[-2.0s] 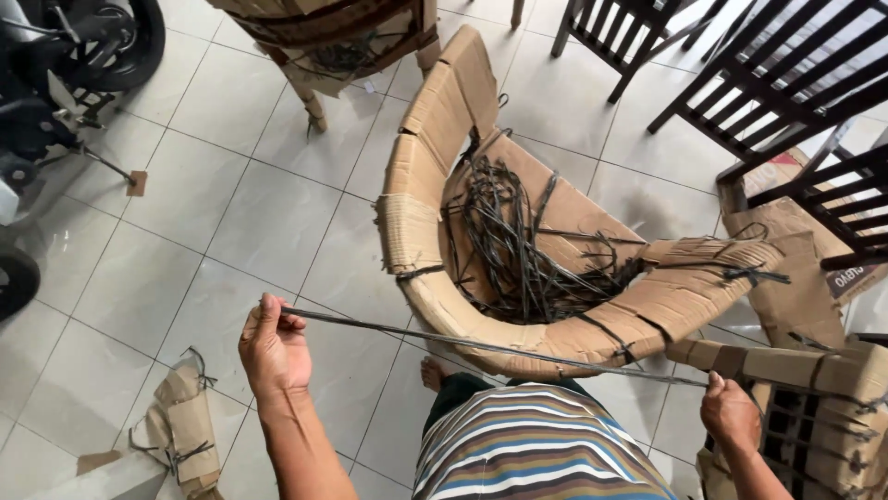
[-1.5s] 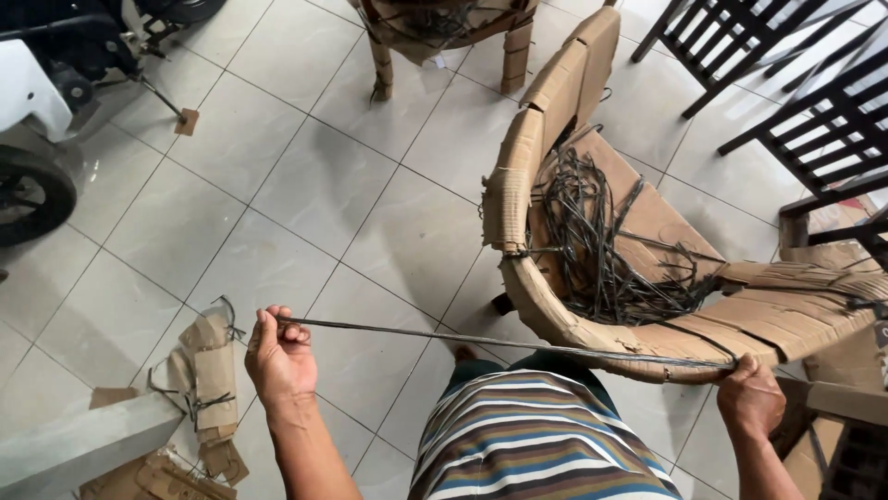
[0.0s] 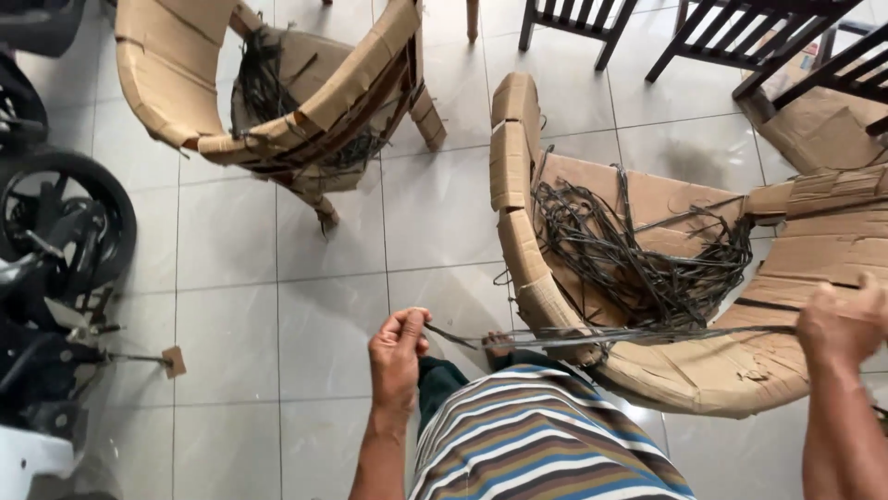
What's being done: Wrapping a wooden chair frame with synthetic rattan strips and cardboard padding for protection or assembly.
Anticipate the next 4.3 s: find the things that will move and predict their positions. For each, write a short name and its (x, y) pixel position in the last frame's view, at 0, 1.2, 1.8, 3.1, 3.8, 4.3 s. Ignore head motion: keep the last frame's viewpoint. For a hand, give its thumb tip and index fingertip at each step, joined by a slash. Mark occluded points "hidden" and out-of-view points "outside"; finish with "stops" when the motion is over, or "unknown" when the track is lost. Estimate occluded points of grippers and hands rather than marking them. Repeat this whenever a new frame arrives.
black plastic strip: (610, 335) (397, 261) (497, 199) (536, 168) (531, 195) (526, 208)
left hand: (418, 313)/(427, 316) (348, 242)/(333, 268) (441, 191)/(437, 196) (497, 173)/(497, 177) (467, 203)/(466, 203) (444, 212)/(442, 207)
right hand: (831, 290)/(864, 276) (451, 272)/(453, 274) (555, 208)/(554, 218) (538, 172)/(534, 177) (536, 187)/(526, 188) (525, 181)/(515, 180)

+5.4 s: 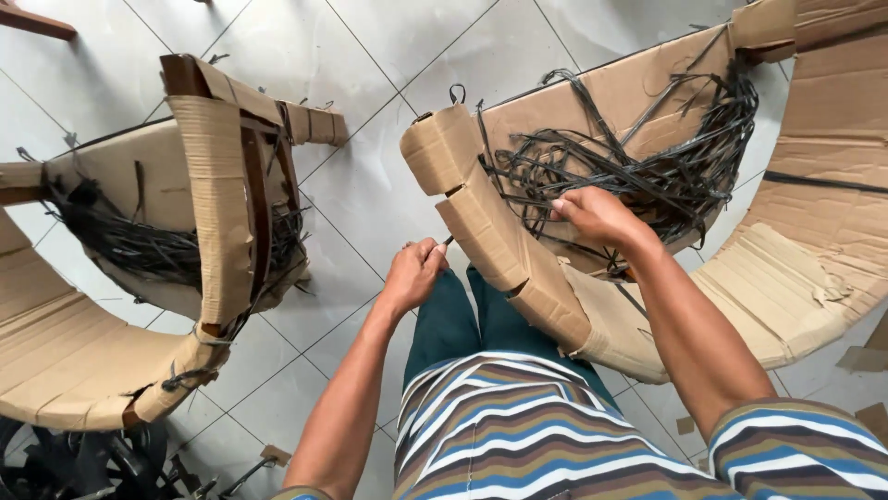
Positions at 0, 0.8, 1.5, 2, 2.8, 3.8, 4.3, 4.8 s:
black plastic strip: (534, 208) (517, 270) (480, 292) (462, 278) (506, 256) (510, 248) stops
left hand: (446, 246)/(448, 266) (507, 275)/(510, 266) (504, 272)/(507, 267) (491, 254)/(499, 256) (493, 244)/(496, 247) (494, 243)/(479, 256) stops
right hand: (555, 206)/(554, 222) (524, 299)/(530, 301) (516, 263)/(505, 245) (504, 251)/(504, 261) (536, 262)/(526, 235) (540, 243)/(534, 258) (563, 247)/(550, 274) (538, 250)/(544, 222)

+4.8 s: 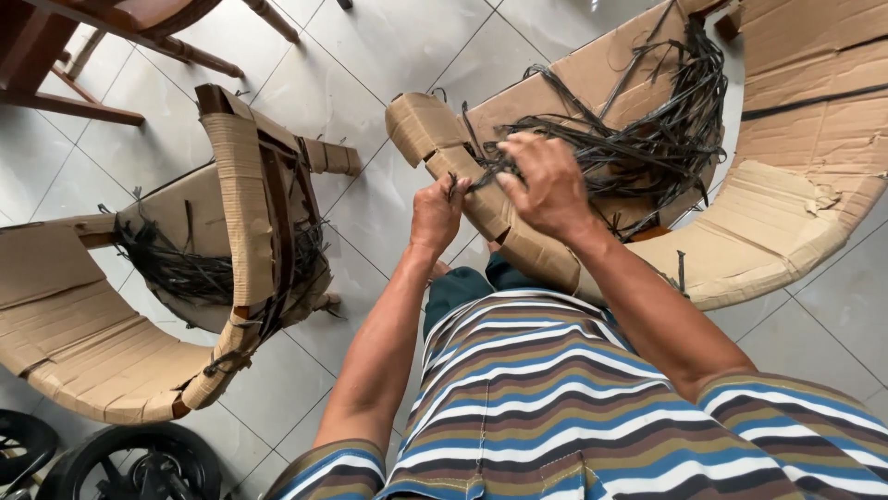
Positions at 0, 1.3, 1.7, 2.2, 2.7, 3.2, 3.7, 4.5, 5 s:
black plastic strip: (483, 181) (464, 189) (467, 199) (463, 189) (472, 210) (468, 220) (473, 201) (500, 182) (477, 168)
left hand: (469, 181)/(460, 199) (448, 176)/(446, 153) (481, 214)/(461, 203) (470, 208)/(462, 212) (472, 209)/(475, 219) (435, 201)/(464, 218) (458, 209)/(467, 226) (479, 190)/(480, 180) (483, 184)/(484, 183)
right hand: (499, 174)/(498, 147) (470, 201)/(469, 204) (470, 201)/(469, 207) (467, 204)/(465, 205) (466, 205)/(466, 208) (470, 208)/(471, 212) (480, 186)/(480, 188) (526, 169)/(529, 180) (484, 153)/(468, 145)

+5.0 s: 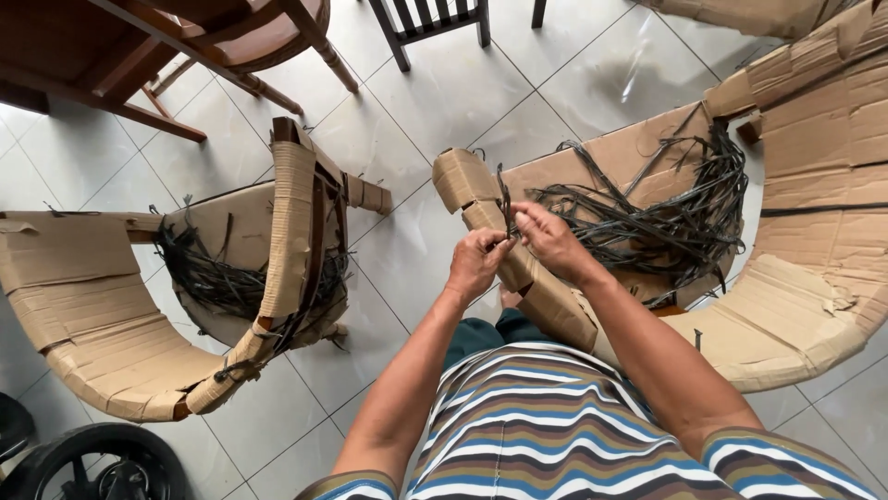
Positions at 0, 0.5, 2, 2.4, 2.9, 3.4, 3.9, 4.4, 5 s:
black plastic strip: (509, 226) (503, 235) (495, 239) (496, 249) (498, 249) stops
left hand: (513, 241)/(514, 240) (504, 237)/(508, 237) (493, 254)/(494, 233) (490, 254)/(491, 247) (495, 254)/(490, 255) (483, 258)/(481, 259) (563, 400)/(571, 407) (549, 453)/(545, 455) outside
right hand: (519, 213)/(505, 204) (518, 233)/(513, 236) (504, 247)/(508, 250) (499, 249)/(492, 254) (502, 245)/(499, 244) (519, 234)/(520, 238) (586, 311)/(583, 305) (600, 318)/(596, 320) (596, 317)/(594, 326)

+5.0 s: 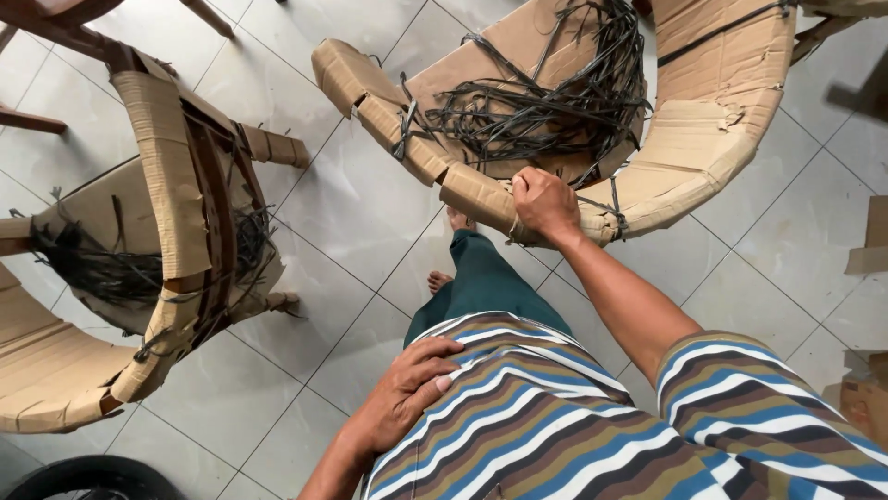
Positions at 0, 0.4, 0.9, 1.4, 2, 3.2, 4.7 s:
left hand: (446, 373)/(469, 373) (461, 235)/(454, 259) (492, 141)/(478, 150) (487, 127)/(479, 139) (488, 125)/(481, 137) (491, 122)/(481, 130) (486, 138)/(479, 146)
right hand: (519, 178)/(521, 191) (518, 176)/(518, 185) (539, 84)/(535, 85) (501, 104)/(502, 109) (531, 92)/(540, 78) (551, 47)/(542, 45) (590, 27)/(588, 27)

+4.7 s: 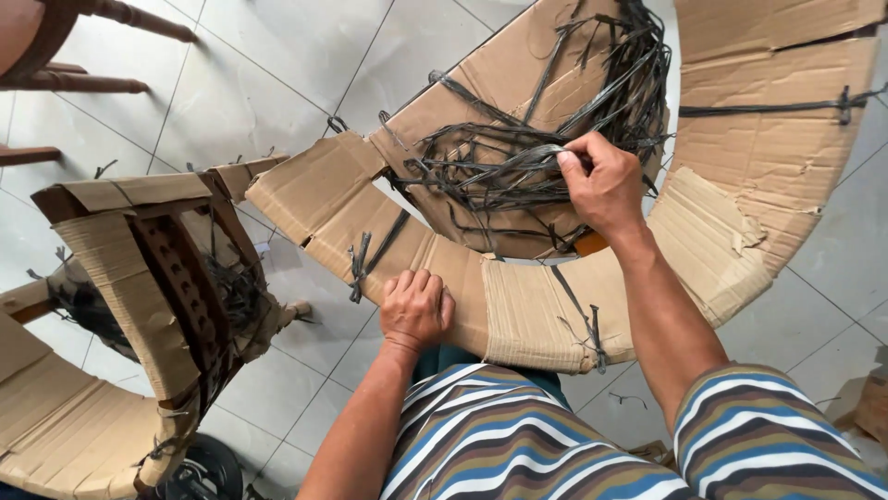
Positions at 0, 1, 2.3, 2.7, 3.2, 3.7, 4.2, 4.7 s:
black plastic strip: (544, 156) (414, 326) (381, 368) (373, 398) (271, 416) (343, 358) (404, 255) (404, 182)
left hand: (444, 287)/(435, 298) (421, 348)/(432, 350) (398, 389)/(400, 389) (364, 392)/(383, 383) (43, 461)/(80, 426) (214, 314)/(224, 336) (287, 329)/(311, 349) (334, 274)/(344, 275)
right hand: (565, 155)/(564, 154) (438, 373)/(413, 336) (364, 389)/(363, 374) (373, 423)/(365, 413) (406, 405)/(401, 386) (445, 377)/(447, 383) (479, 240)/(478, 246) (424, 186)/(424, 184)

